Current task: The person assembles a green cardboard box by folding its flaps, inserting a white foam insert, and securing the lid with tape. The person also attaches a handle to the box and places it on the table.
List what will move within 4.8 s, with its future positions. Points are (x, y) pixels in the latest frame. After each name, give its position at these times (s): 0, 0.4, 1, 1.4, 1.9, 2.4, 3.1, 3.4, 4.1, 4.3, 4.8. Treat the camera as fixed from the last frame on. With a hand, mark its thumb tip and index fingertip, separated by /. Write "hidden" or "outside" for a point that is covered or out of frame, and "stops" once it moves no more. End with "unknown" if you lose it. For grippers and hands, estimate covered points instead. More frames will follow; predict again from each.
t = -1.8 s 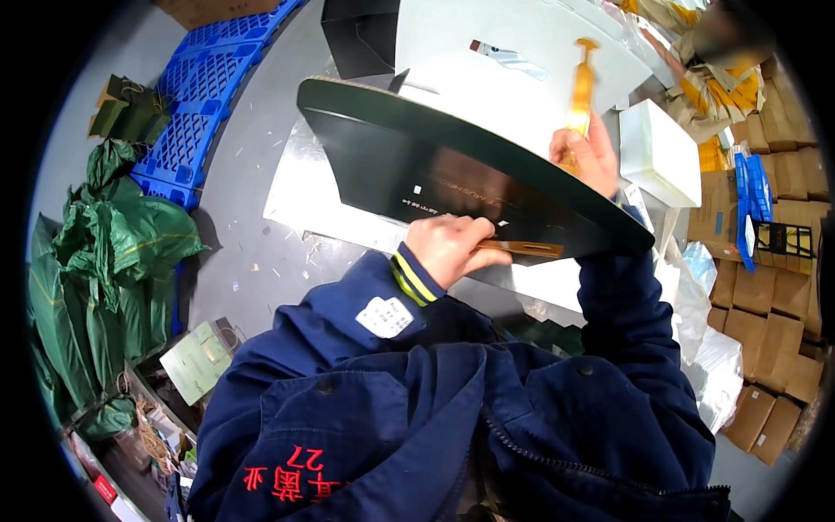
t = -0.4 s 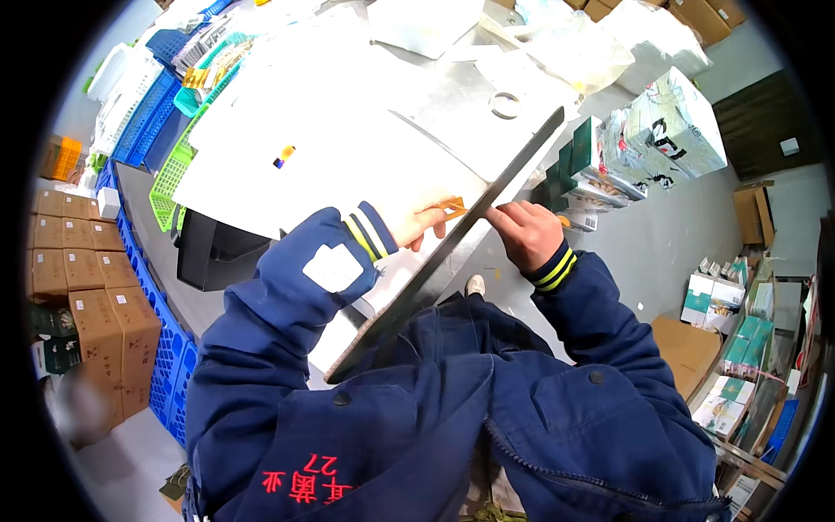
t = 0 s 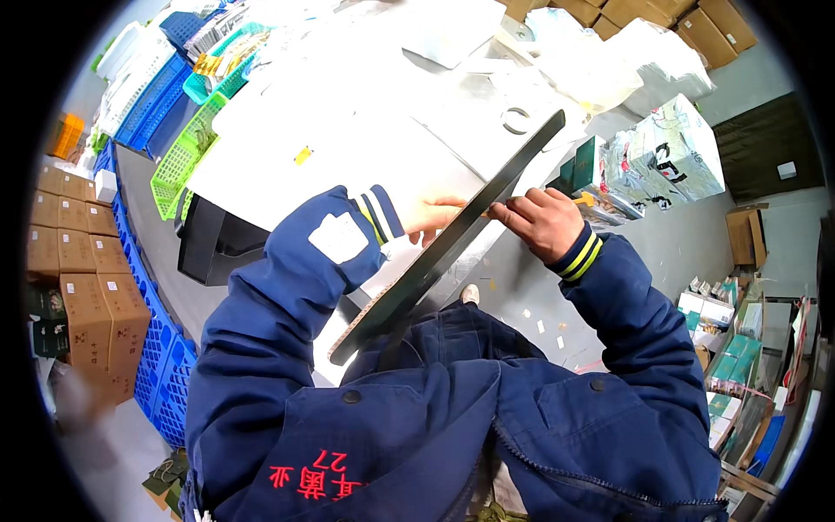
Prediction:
dark green cardboard gift box: (411, 215) (384, 200) (402, 218) (405, 220) (401, 219) (387, 214) (380, 209) (391, 208) (390, 218) (390, 224) (386, 200)
gold box handle strap: (500, 213) (487, 230) (468, 257) (467, 260) (454, 264) (460, 260) (462, 279) (451, 269) (428, 246) (422, 240) (410, 229)
gold handle backing strip: hidden hidden hidden hidden hidden hidden (470, 231) (450, 248) (445, 253) (445, 253) hidden
left hand: (466, 212)/(477, 213) (468, 221)/(466, 212) (405, 273)/(416, 244) (412, 289)/(420, 263) (403, 289)/(411, 269) (396, 287)/(406, 271) (407, 305)/(429, 272) (420, 288)/(434, 245) (351, 307)/(344, 284) (368, 338)/(371, 308) (338, 251)/(287, 242)
right hand: (518, 221)/(496, 203) (509, 242)/(490, 209) (460, 306)/(456, 289) (452, 300)/(460, 288) (435, 287)/(453, 292) (438, 288)/(443, 280) (442, 280)/(446, 291) (445, 288)/(447, 272) (495, 152)/(482, 145) (473, 200)/(448, 195) (431, 134)/(424, 101)

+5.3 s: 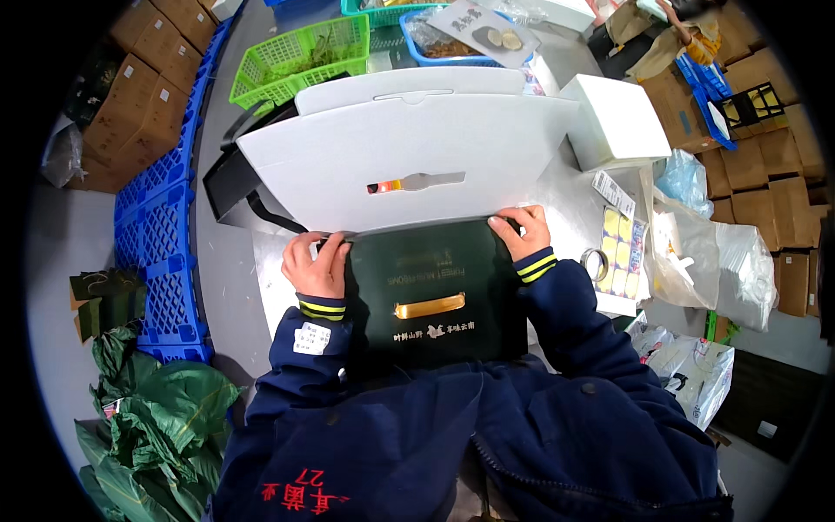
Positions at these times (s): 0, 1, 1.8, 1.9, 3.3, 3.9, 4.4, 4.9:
dark green cardboard gift box: (424, 274) (432, 303) (438, 326) (438, 332) (430, 296) (438, 311) (433, 317) (443, 316)
gold box handle strap: (429, 307) (429, 307) (429, 307) (429, 307) (429, 307) (429, 307) (435, 316) (444, 316)
left hand: (340, 249)/(334, 240) (314, 286)/(332, 274) (386, 317)/(386, 249) (370, 317)/(373, 247) (340, 255)/(335, 240) (328, 272)/(346, 255) (410, 331)/(395, 254) (396, 375)/(388, 314)
right hand: (492, 222)/(498, 217) (527, 277)/(514, 260) (483, 378)/(475, 363) (489, 380)/(481, 359) (492, 216)/(490, 202) (523, 242)/(497, 226) (539, 280)/(539, 257) (510, 331)/(509, 318)

